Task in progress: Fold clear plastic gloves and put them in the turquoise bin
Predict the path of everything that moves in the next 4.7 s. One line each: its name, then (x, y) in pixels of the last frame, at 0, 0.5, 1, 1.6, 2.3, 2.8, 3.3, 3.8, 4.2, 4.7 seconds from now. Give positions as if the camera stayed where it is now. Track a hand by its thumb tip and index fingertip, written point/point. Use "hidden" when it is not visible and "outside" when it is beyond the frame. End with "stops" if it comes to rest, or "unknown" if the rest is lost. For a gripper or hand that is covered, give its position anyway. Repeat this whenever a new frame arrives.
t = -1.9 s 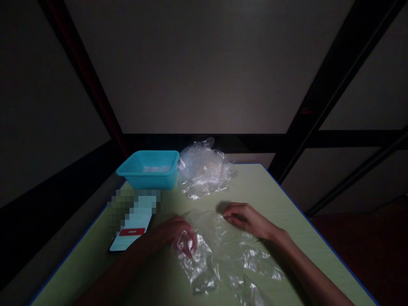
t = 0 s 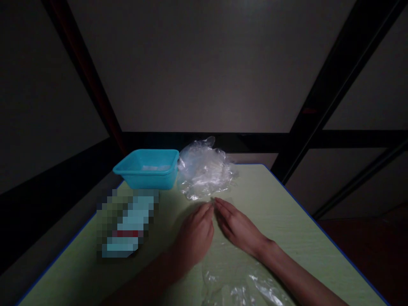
clear plastic glove: (224, 262) (224, 264) (222, 262) (214, 260) (213, 256) (213, 258) (213, 257) (217, 242) (220, 244) (222, 247)
left hand: (207, 222)/(215, 210) (214, 232)/(214, 211) (206, 231)/(209, 209) outside/(253, 272) outside outside outside/(262, 305) (232, 296)/(232, 255) (223, 280)/(234, 260) (224, 287)/(231, 268)
right hand: (220, 220)/(210, 203) (215, 225)/(215, 204) (225, 223)/(224, 202) (221, 228)/(211, 213) (221, 230)/(211, 213) (221, 229)/(210, 214) (221, 230)/(210, 214) (232, 224)/(228, 222) (232, 230)/(218, 216) (240, 219)/(231, 215)

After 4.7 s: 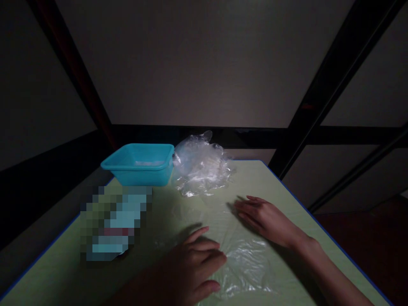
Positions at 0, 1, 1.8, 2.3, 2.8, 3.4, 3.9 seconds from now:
clear plastic glove: (220, 245) (224, 252) (209, 248) (207, 251) (208, 252) stops
left hand: (223, 288)/(230, 267) (205, 225)/(215, 219) (193, 188)/(195, 192) (190, 216)/(197, 220) (188, 227)/(197, 230) (185, 231)/(198, 224) (205, 244)/(211, 215)
right hand: (238, 215)/(229, 211) (231, 222)/(220, 204) (228, 224)/(224, 226) (225, 240)/(215, 230) (232, 231)/(221, 218) (230, 230)/(221, 218) (223, 250)/(216, 211)

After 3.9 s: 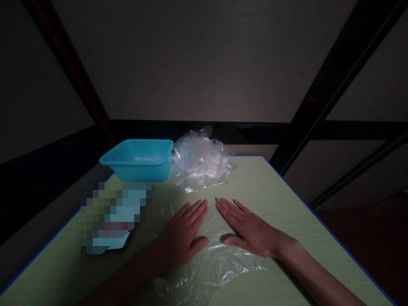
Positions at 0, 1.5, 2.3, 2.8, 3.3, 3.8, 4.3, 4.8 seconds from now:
clear plastic glove: (209, 248) (212, 245) (213, 246) (208, 244) (211, 242) (208, 239) (207, 239) (206, 243)
left hand: (204, 239)/(211, 211) (196, 236)/(208, 213) (199, 238)/(207, 245) outside/(186, 297) (190, 277)/(186, 291) (189, 276)/(186, 280) (193, 248)/(194, 249) (188, 224)/(194, 219)
right hand: (222, 245)/(215, 207) (237, 224)/(227, 206) outside (199, 299)/(208, 293) outside (202, 271)/(202, 281) (209, 268)/(205, 265) (225, 217)/(214, 211)

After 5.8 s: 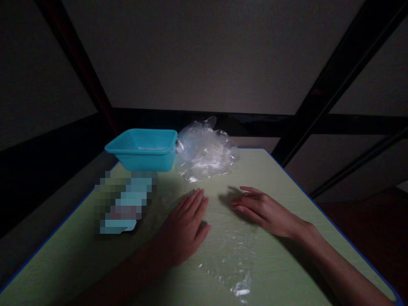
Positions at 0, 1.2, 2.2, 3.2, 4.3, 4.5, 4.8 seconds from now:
left hand: (205, 224)/(209, 200) (194, 206)/(203, 194) (205, 252)/(221, 219) outside/(223, 257) (193, 269)/(220, 256) (185, 261)/(205, 238) (179, 263)/(201, 231)
right hand: (236, 210)/(228, 211) (237, 201)/(228, 197) (242, 281)/(217, 233) (254, 276)/(246, 278) (260, 265)/(239, 245) (260, 264)/(240, 244) (262, 253)/(241, 242)

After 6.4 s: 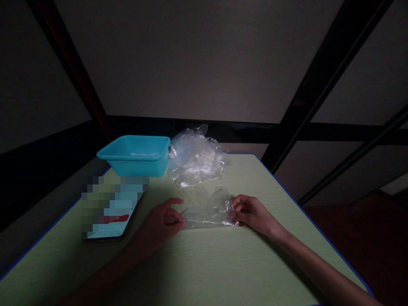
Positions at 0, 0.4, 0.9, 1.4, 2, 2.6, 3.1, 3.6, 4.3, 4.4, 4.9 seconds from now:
left hand: (186, 222)/(184, 205) (183, 222)/(178, 200) (180, 230)/(176, 195) (185, 217)/(178, 188) (183, 222)/(182, 190) (203, 263)/(215, 228) (202, 281)/(214, 235) (201, 283)/(215, 237) (196, 278)/(212, 235) (196, 280)/(212, 236) (187, 285)/(198, 227)
right hand: (229, 215)/(232, 209) (231, 215)/(230, 210) (231, 215)/(229, 207) (230, 215)/(228, 205) (229, 212)/(225, 203) (213, 248)/(207, 213) (214, 255)/(208, 213) (219, 233)/(212, 203) (228, 211)/(220, 194) (228, 211)/(220, 194) (215, 236)/(203, 207)

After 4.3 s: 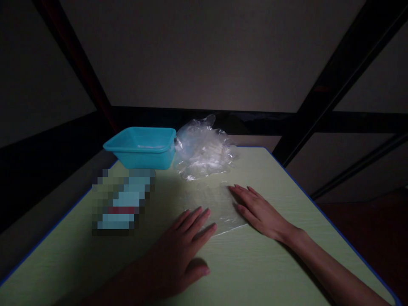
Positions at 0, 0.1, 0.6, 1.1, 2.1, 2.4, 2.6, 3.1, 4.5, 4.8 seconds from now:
left hand: (203, 272)/(220, 231) (203, 273)/(219, 231) (195, 279)/(205, 222) (187, 283)/(201, 228) (188, 290)/(205, 241) (185, 287)/(200, 237) (189, 275)/(205, 238) (198, 248)/(213, 229) stops
right hand: (236, 207)/(228, 188) (236, 207)/(227, 189) (223, 232)/(211, 202) (216, 254)/(206, 215) (225, 269)/(203, 238) (231, 245)/(216, 221) (242, 232)/(233, 224) (241, 225)/(237, 228) (240, 220)/(236, 227) (240, 220)/(238, 226)

